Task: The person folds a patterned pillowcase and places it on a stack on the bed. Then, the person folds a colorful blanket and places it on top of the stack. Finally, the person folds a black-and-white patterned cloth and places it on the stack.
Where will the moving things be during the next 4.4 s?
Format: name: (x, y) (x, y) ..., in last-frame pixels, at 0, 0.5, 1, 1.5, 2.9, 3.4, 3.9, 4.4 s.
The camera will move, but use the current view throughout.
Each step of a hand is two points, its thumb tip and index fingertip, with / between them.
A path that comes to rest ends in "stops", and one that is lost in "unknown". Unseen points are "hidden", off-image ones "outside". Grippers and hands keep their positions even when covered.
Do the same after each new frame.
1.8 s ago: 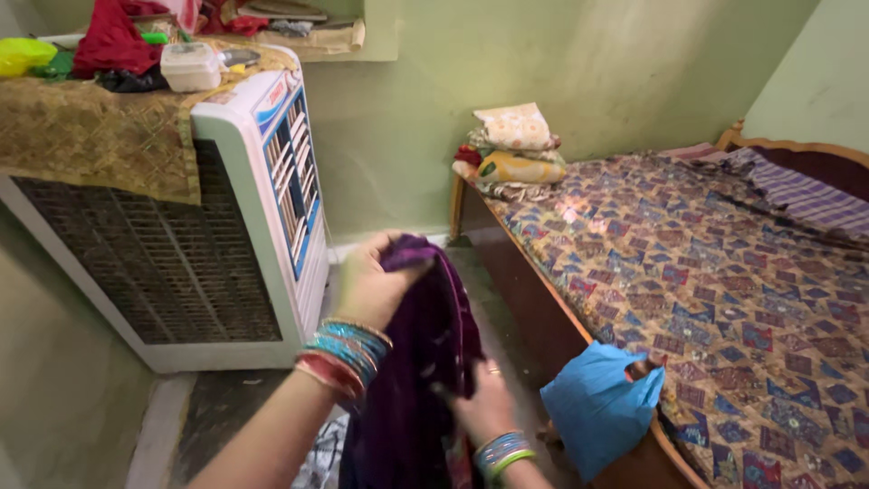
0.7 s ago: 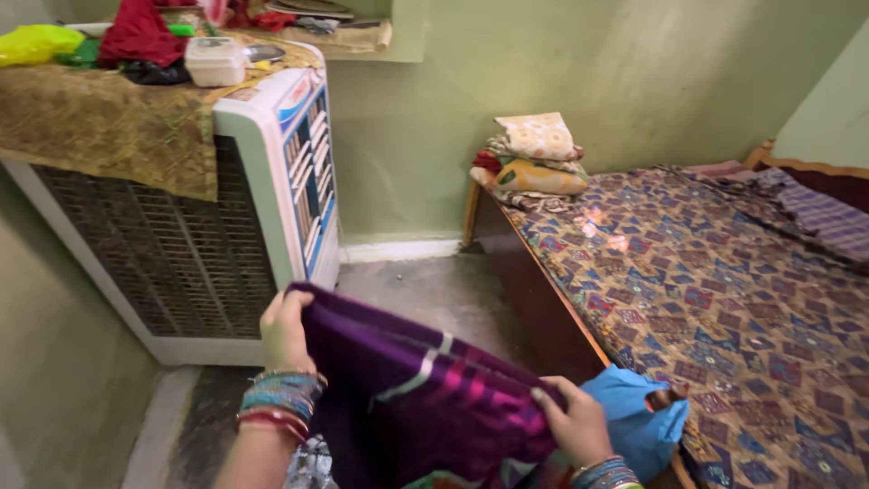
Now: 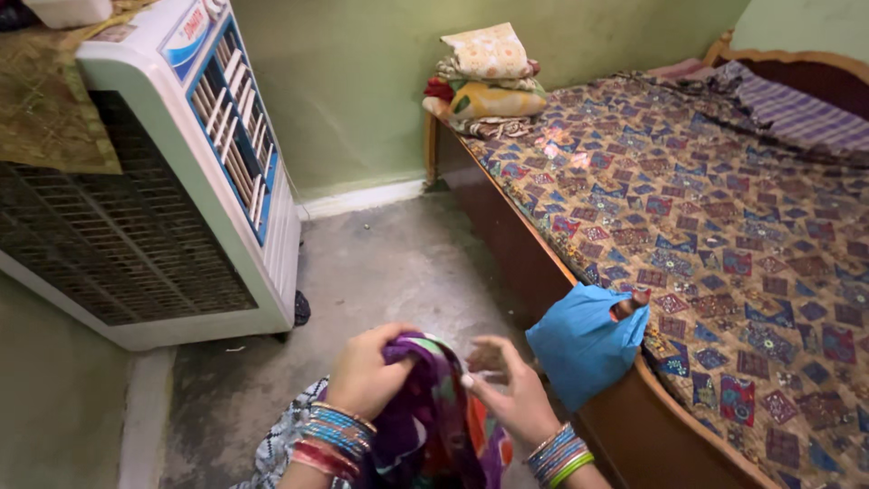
purple and orange floral blanket: (434, 414) (417, 410) (426, 406) (414, 398) (400, 418) (466, 406) (436, 376) (378, 391)
left hand: (414, 355)/(418, 332) (391, 382)/(387, 345) (427, 313)/(415, 316) (437, 313)/(418, 308) (348, 366)/(322, 314) (439, 346)/(438, 327) (361, 311)/(357, 292) (386, 317)/(375, 306)
right hand: (462, 376)/(472, 340) (493, 331)/(475, 310) (489, 409)/(475, 401) (446, 390)/(467, 356) (518, 364)/(503, 337) (523, 375)/(520, 351) (602, 370)/(599, 362) (420, 375)/(456, 330)

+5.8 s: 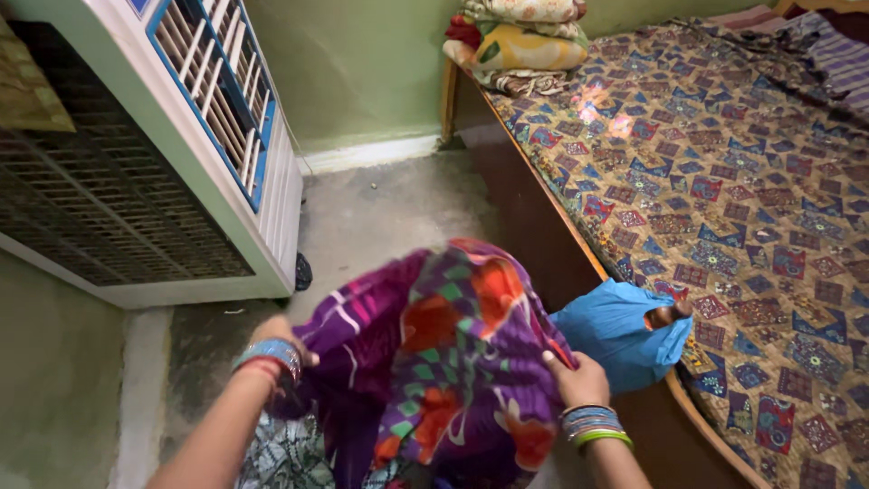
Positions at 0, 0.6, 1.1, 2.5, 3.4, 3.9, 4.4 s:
purple and orange floral blanket: (434, 360) (439, 420) (432, 438) (486, 375) outside (574, 426) (526, 385)
left hand: (314, 359)/(287, 340) (453, 372)/(443, 357) (447, 383)/(476, 360) (306, 273)/(310, 236) (557, 458)/(619, 457) (577, 345)/(589, 284) (569, 351)/(652, 308)
right hand: (548, 356)/(559, 363) (453, 371)/(443, 371) (460, 398)/(472, 335) (668, 313)/(648, 279) (789, 443)/(799, 431) (645, 454)/(666, 432) (626, 396)/(740, 336)

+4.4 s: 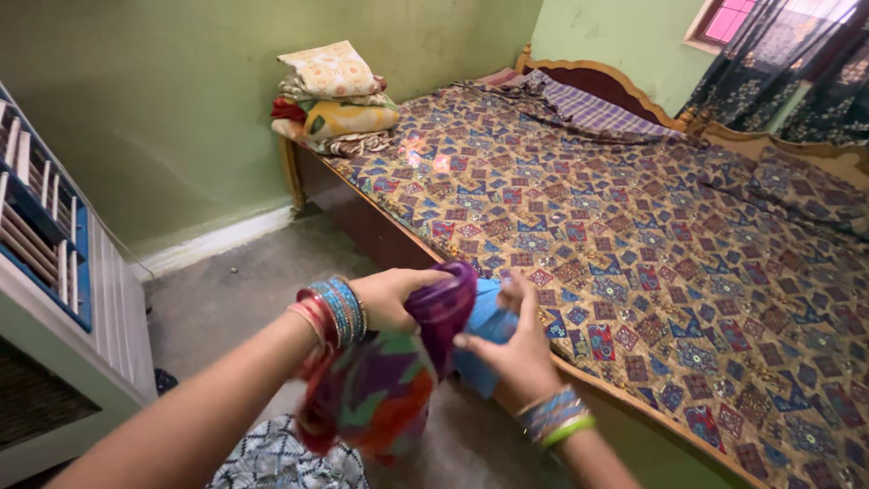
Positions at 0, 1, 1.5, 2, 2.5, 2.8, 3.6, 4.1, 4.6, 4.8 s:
purple and orange floral blanket: (391, 367) (463, 302) (504, 353) (557, 359) (458, 313) (468, 344) (506, 96) (465, 232) (468, 262) (466, 271)
left hand: (415, 328)/(459, 277) (489, 397)/(438, 311) (511, 369)/(510, 324) (458, 346)/(450, 334) (504, 308)/(505, 288) (494, 284)/(499, 264) (475, 138)/(472, 77) (450, 284)/(450, 267) (445, 246)/(432, 249) (446, 249)/(427, 253)
right hand: (457, 342)/(511, 275) (518, 257)/(499, 255) (597, 338)/(555, 320) (666, 391)/(636, 366) (552, 384)/(606, 324) (532, 333)/(533, 289) (534, 106)/(540, 86) (508, 272)/(495, 251) (485, 244)/(503, 242) (490, 255)/(514, 258)

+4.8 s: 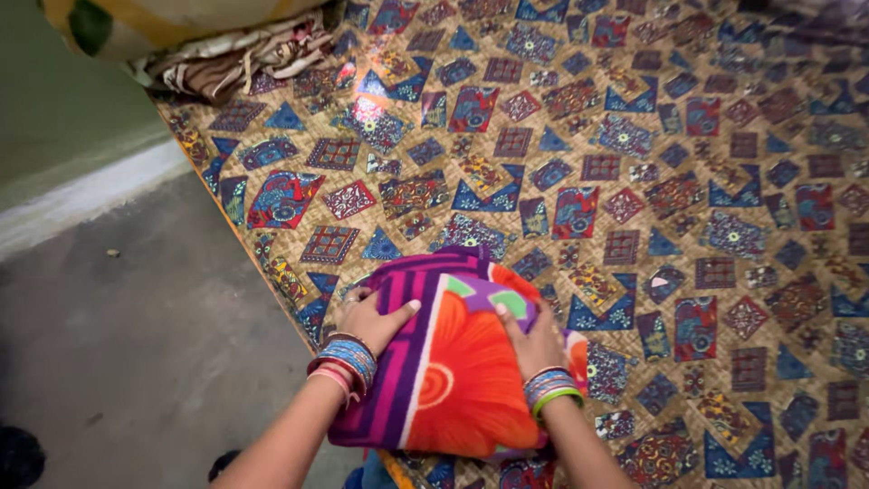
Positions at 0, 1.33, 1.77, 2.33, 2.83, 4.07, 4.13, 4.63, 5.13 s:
purple and orange floral blanket: (451, 357) outside outside outside outside stops
left hand: (418, 308)/(387, 293) outside outside outside outside outside outside outside outside
right hand: (502, 312)/(545, 302) outside outside outside outside outside outside outside outside

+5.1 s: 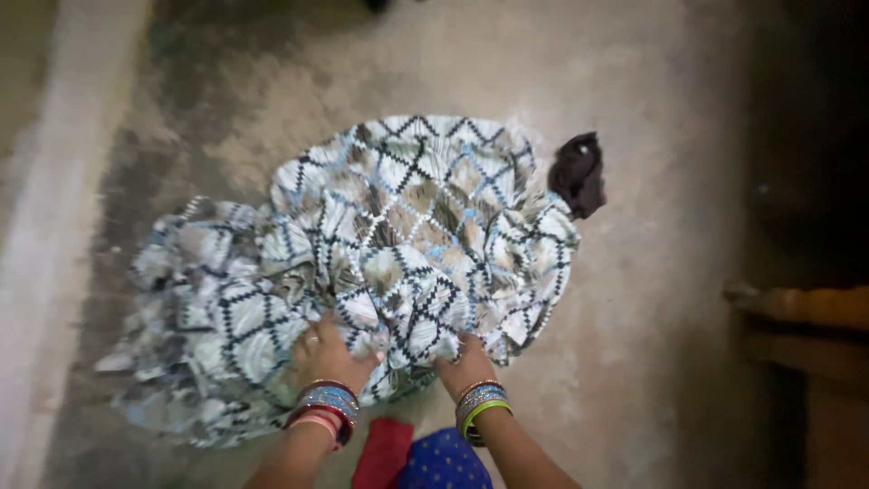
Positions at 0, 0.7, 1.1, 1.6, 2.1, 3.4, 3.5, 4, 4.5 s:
black-and-white patterned cloth: (360, 278) (462, 348) outside hidden hidden hidden hidden hidden hidden
left hand: (372, 347)/(341, 315) (499, 406)/(481, 328) outside/(698, 379) unknown
right hand: (434, 360)/(463, 338) (494, 382)/(493, 374) outside unknown

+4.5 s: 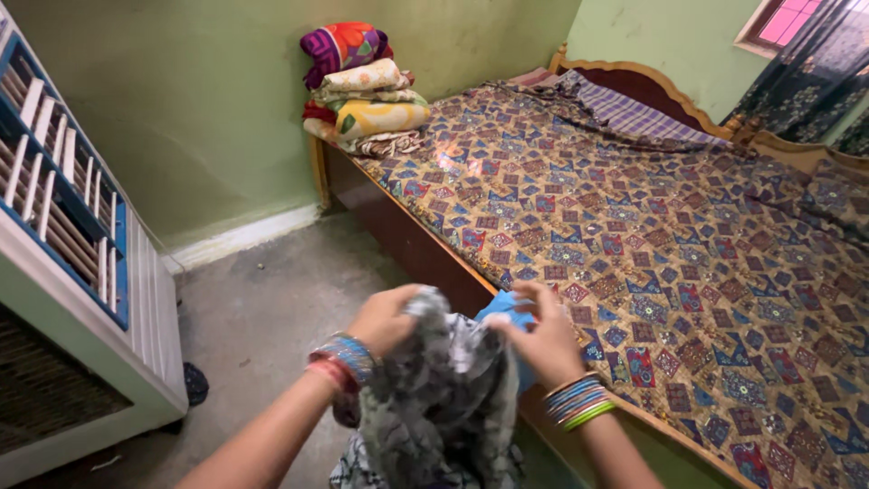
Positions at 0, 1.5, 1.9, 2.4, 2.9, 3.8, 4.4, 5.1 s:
black-and-white patterned cloth: (437, 394) (495, 379) (458, 417) (477, 418) (571, 423) (558, 409) (560, 418) (535, 396)
left hand: (416, 311)/(426, 296) (459, 329)/(458, 324) (479, 327)/(458, 305) (549, 384)/(553, 359) (456, 360)/(460, 351) (445, 315)/(448, 315) (492, 368)/(491, 355) (584, 365)/(589, 338)
right hand: (491, 320)/(512, 287) (637, 319)/(643, 306) (510, 372)/(507, 352) (559, 362)/(544, 352) (831, 435)/(819, 424) (770, 394)/(794, 372) (716, 379)/(726, 356) (586, 374)/(607, 335)

